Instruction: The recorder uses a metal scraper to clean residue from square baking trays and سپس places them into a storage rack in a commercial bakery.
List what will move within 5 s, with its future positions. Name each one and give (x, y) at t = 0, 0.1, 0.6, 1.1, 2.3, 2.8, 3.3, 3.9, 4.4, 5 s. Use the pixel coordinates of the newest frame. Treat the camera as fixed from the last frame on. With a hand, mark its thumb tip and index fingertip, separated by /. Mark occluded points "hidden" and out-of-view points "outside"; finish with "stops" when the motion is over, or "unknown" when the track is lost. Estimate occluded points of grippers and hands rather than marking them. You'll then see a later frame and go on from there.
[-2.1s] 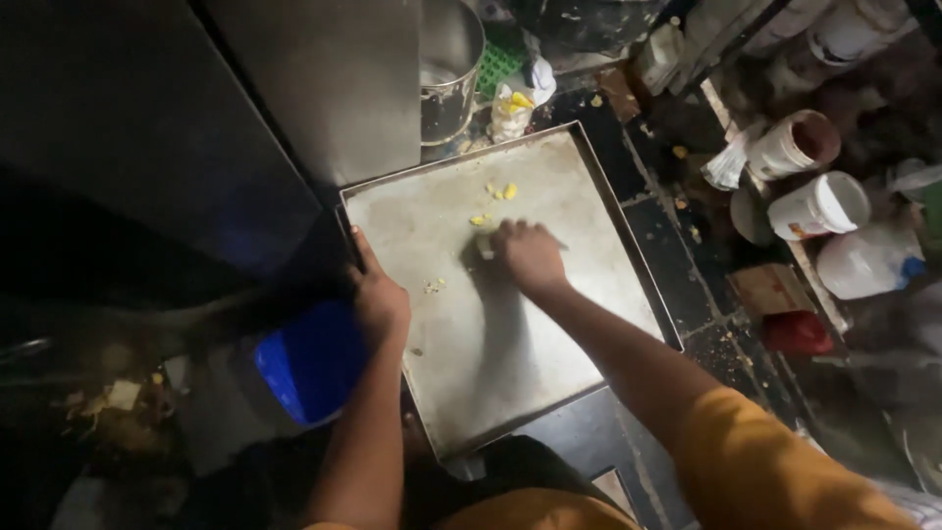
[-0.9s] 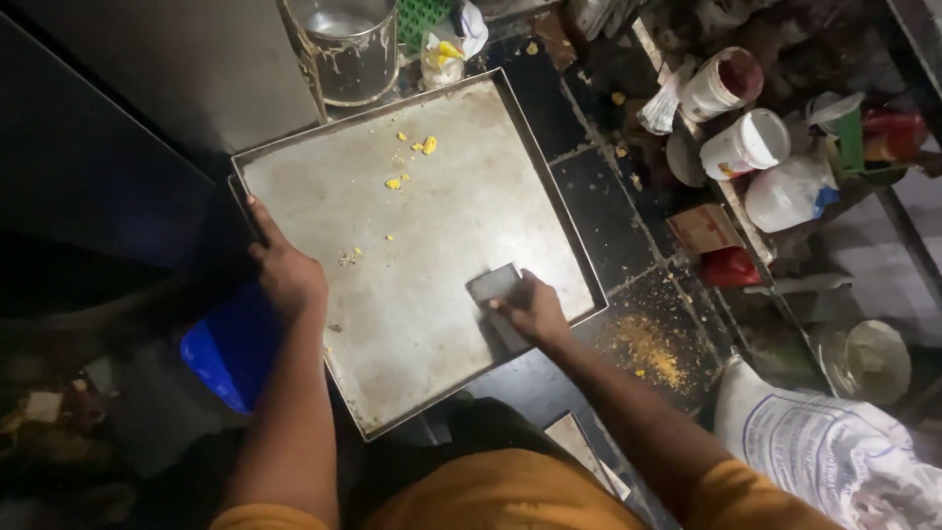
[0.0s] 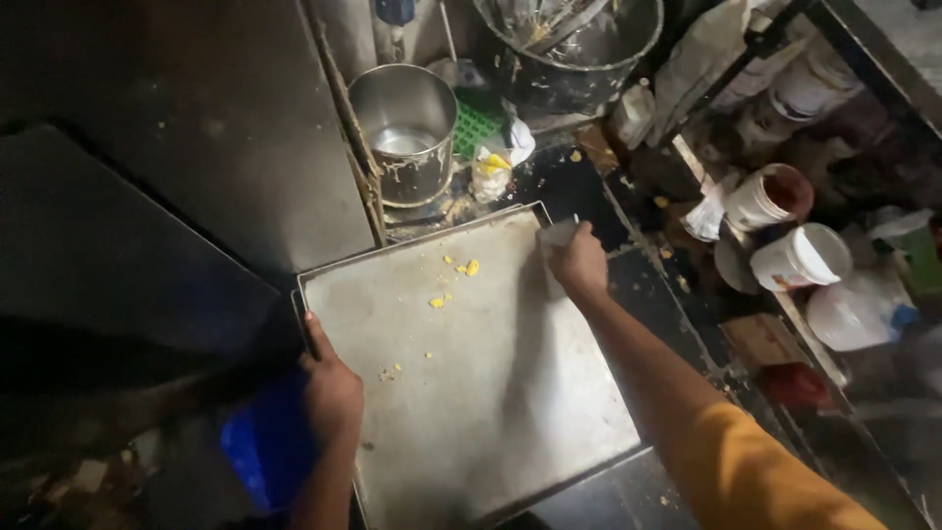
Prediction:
square metal baking tray: (468, 371) (462, 371) (458, 361) (459, 353) (470, 357) (469, 371) (449, 364) (433, 361) (446, 374) (464, 356)
flat metal scraper: (558, 240) (537, 234) (487, 225) (442, 214) (486, 253) (501, 227) (569, 418) (564, 401) (524, 279) (299, 329)
left hand: (336, 377)/(305, 319) (332, 374)/(304, 319) (330, 362)/(302, 309) (335, 363)/(302, 309) (334, 362)/(305, 309) (341, 367)/(309, 307) (326, 377)/(293, 320) (323, 373)/(282, 320) (326, 388)/(274, 363) (354, 455)/(349, 451)
right hand: (554, 249)/(582, 234) (532, 233)/(561, 224) (486, 229)/(504, 210) (437, 225)/(438, 221) (503, 255)/(508, 255) (511, 222)/(511, 224) (584, 388)/(591, 384) (581, 415)/(551, 384) (526, 293)/(546, 268) (317, 350)/(323, 320)

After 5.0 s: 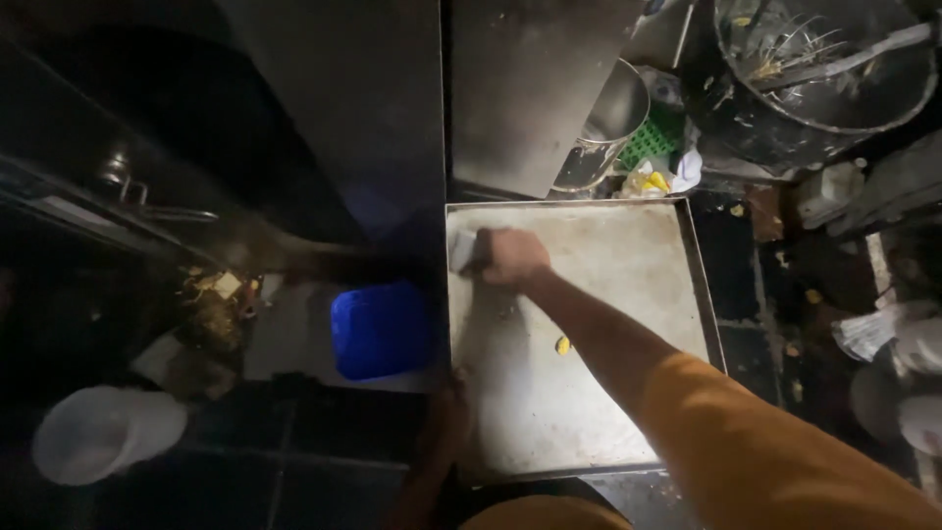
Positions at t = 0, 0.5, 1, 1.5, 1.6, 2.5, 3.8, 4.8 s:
square metal baking tray: (583, 339) (573, 333) (591, 340) (608, 341) (609, 343) (861, 413) (697, 381) (580, 334)
flat metal scraper: (468, 252) (515, 318) (536, 396) (525, 413) (552, 377) outside outside (715, 219)
left hand: (458, 378)/(452, 373) (426, 373)/(464, 374) (469, 379)/(510, 384) (494, 377)/(535, 399) (506, 380)/(540, 399) (775, 465)/(792, 451) (577, 405)/(594, 395) (479, 373)/(456, 370)
right hand: (477, 275)/(488, 253) (500, 331)/(517, 325) (539, 422)/(565, 382) (537, 463)/(540, 425) (567, 410)/(570, 387) outside outside (724, 217)/(739, 216)

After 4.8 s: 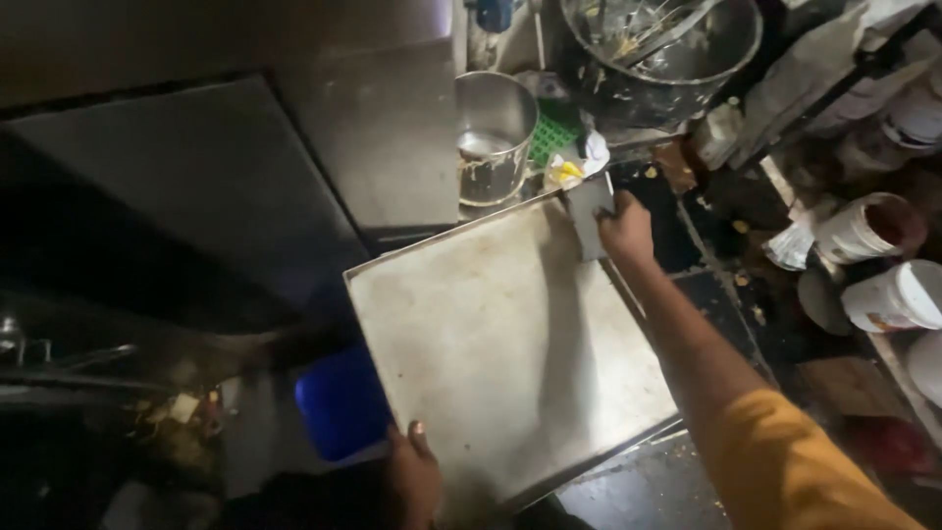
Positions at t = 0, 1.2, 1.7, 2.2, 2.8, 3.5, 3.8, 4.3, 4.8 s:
square metal baking tray: (508, 353) (521, 350) (516, 347) (527, 346) (508, 365) (626, 364) (853, 435) (878, 396) (655, 342)
flat metal scraper: (590, 213) (403, 267) (434, 473) (453, 483) (664, 404) (735, 443) outside (887, 462) (820, 445)
left hand: (419, 424)/(399, 427) (421, 410)/(411, 413) (402, 400)/(409, 397) (419, 386)/(423, 393) (416, 417)/(416, 438) (560, 387)/(548, 380) (692, 429)/(682, 406) (723, 403)/(713, 394) (544, 397)/(536, 395)
right hand: (596, 210)/(610, 206) (408, 240)/(413, 231) (439, 455)/(445, 451) outside/(426, 526) (658, 389)/(661, 369) (761, 444)/(762, 437) outside (892, 441)/(934, 440) (840, 401)/(808, 428)

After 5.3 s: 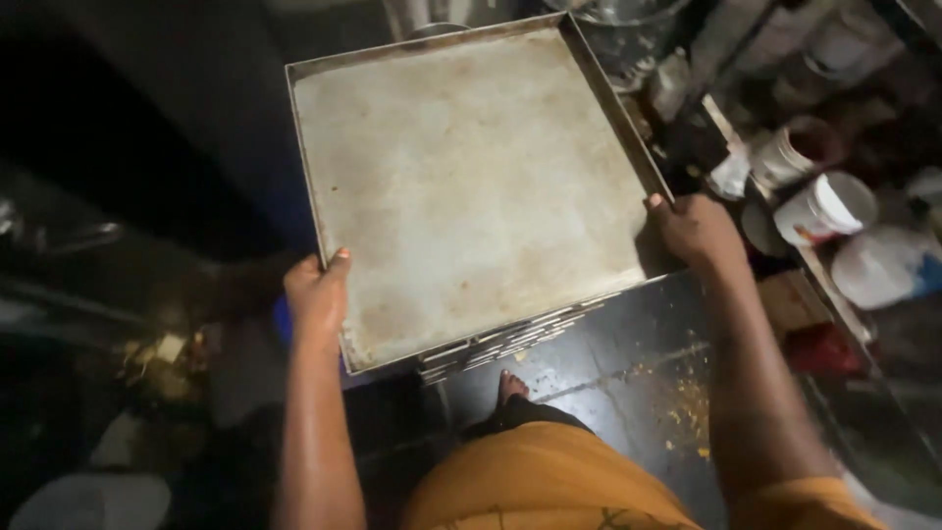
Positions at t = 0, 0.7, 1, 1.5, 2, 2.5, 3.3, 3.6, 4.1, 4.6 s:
square metal baking tray: (478, 188) (80, 412) outside hidden hidden hidden hidden hidden hidden hidden
flat metal scraper: (658, 247) (329, 254) hidden hidden hidden hidden hidden hidden outside outside
left hand: (347, 250)/(346, 271) outside outside unknown
right hand: (650, 198)/(673, 226) (292, 255)/(330, 256) (178, 290)/(180, 305) outside unknown

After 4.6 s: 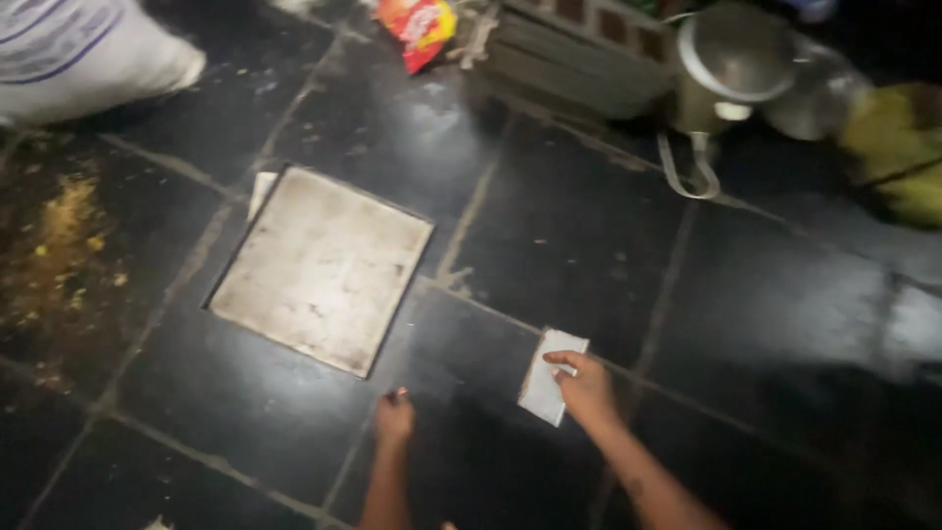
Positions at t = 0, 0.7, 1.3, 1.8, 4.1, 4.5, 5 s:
flat metal scraper: (552, 375) (440, 358) (465, 371) (380, 349) outside outside outside
stained square metal baking tray: (321, 271) (351, 258) (331, 281) (296, 397) outside outside outside
left hand: (403, 387)/(391, 391) (356, 375)/(352, 385) (297, 347)/(304, 364) outside outside outside outside
right hand: (555, 373)/(546, 357) (445, 355)/(437, 344) (466, 370)/(462, 351) (376, 334)/(363, 285) outside outside outside

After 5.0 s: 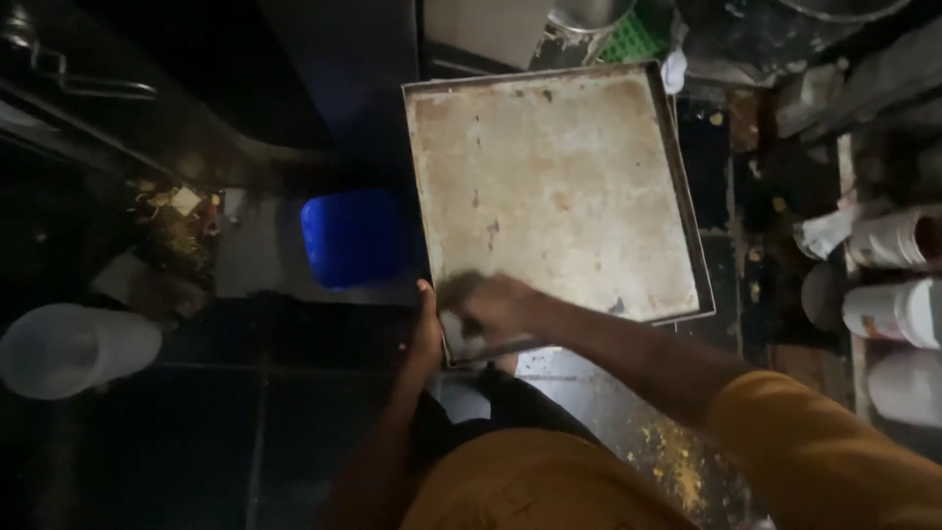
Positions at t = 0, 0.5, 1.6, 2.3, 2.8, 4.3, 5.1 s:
flat metal scraper: (459, 330) (457, 325) (573, 231) (572, 139) (577, 184) (737, 163) (520, 100)
stained square metal baking tray: (553, 209) (569, 227) (583, 221) (600, 221) (597, 222) (606, 224) (623, 233)
left hand: (421, 289)/(443, 284) (461, 301)/(463, 291) (532, 265)/(537, 184) (539, 250)/(543, 193) (543, 217)/(541, 179) (504, 204)/(467, 181) (498, 195)/(462, 163)
right hand: (473, 327)/(473, 308) (460, 337)/(469, 307) (592, 257)/(598, 242) (593, 164)/(600, 151) (600, 208)/(603, 198) (744, 188)/(758, 162) (522, 107)/(516, 97)

